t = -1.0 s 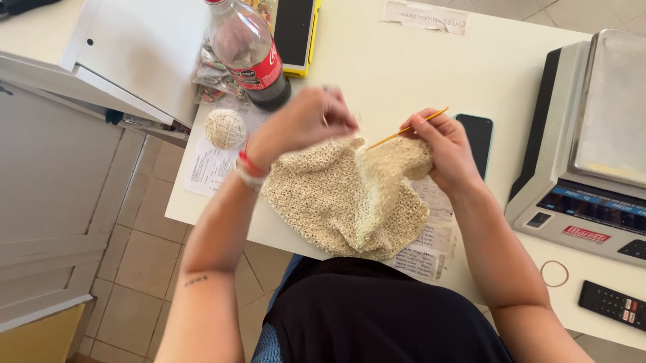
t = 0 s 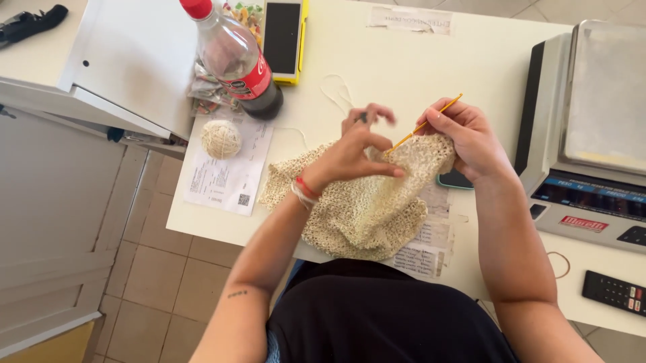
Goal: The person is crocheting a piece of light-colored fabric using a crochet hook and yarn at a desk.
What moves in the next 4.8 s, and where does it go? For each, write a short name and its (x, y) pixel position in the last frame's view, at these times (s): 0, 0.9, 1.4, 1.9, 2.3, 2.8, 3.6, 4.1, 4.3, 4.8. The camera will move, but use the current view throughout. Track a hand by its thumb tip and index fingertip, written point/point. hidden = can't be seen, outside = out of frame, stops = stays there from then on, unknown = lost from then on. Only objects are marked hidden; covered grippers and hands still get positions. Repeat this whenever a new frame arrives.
orange crochet hook: (424, 123) (446, 154) (408, 154) (420, 129) (431, 119) (470, 127) (479, 165) (442, 193) (439, 174) (480, 138)
cream crocheted fabric: (361, 200) (362, 226) (362, 218) (367, 209) (365, 206) (364, 206) (363, 213) stops
left hand: (406, 178)/(391, 160) (408, 195)/(415, 192) (388, 163)/(388, 161) (400, 186)/(402, 171) (398, 162)/(397, 168) (396, 158)/(399, 166) (405, 175)/(408, 168) (396, 160)/(392, 153) (402, 167)/(405, 141) (408, 193)/(417, 193)
right hand: (428, 111)/(424, 122) (451, 137)/(446, 147) (405, 139)/(407, 149) (425, 113)/(425, 122) (438, 103)/(439, 112) (479, 114)/(479, 119) (489, 167)/(500, 162) (426, 187)/(432, 195) (449, 169)/(438, 190) (501, 125)/(492, 128)

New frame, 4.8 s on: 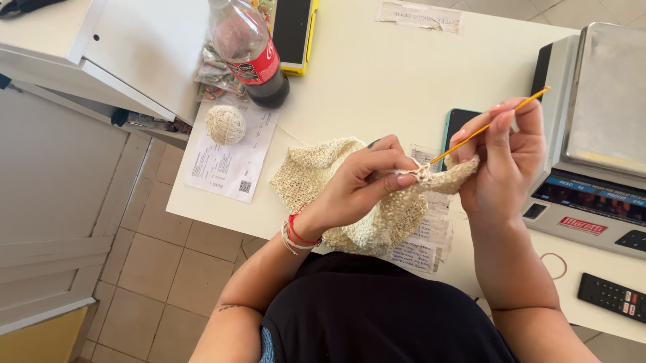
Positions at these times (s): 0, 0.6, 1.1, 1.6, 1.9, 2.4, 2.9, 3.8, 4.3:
orange crochet hook: (486, 127) (461, 125) (466, 151) (416, 172) (467, 146) (459, 163) (463, 135) (443, 134) (441, 125)
left hand: (411, 178)/(420, 179) (413, 166)/(414, 164) (401, 158)/(390, 161) (398, 153)/(392, 153) (401, 161)/(398, 170) (395, 150)/(392, 141) (402, 166)/(385, 184) (397, 169)/(404, 178) (394, 144)/(394, 153)
right hand: (507, 113)/(497, 118) (476, 114)/(469, 119) (472, 148)/(482, 148) (411, 168)/(423, 168) (471, 140)/(484, 142) (453, 161)/(431, 145) (482, 128)/(483, 128) (458, 116)/(452, 122) (441, 115)/(447, 118)

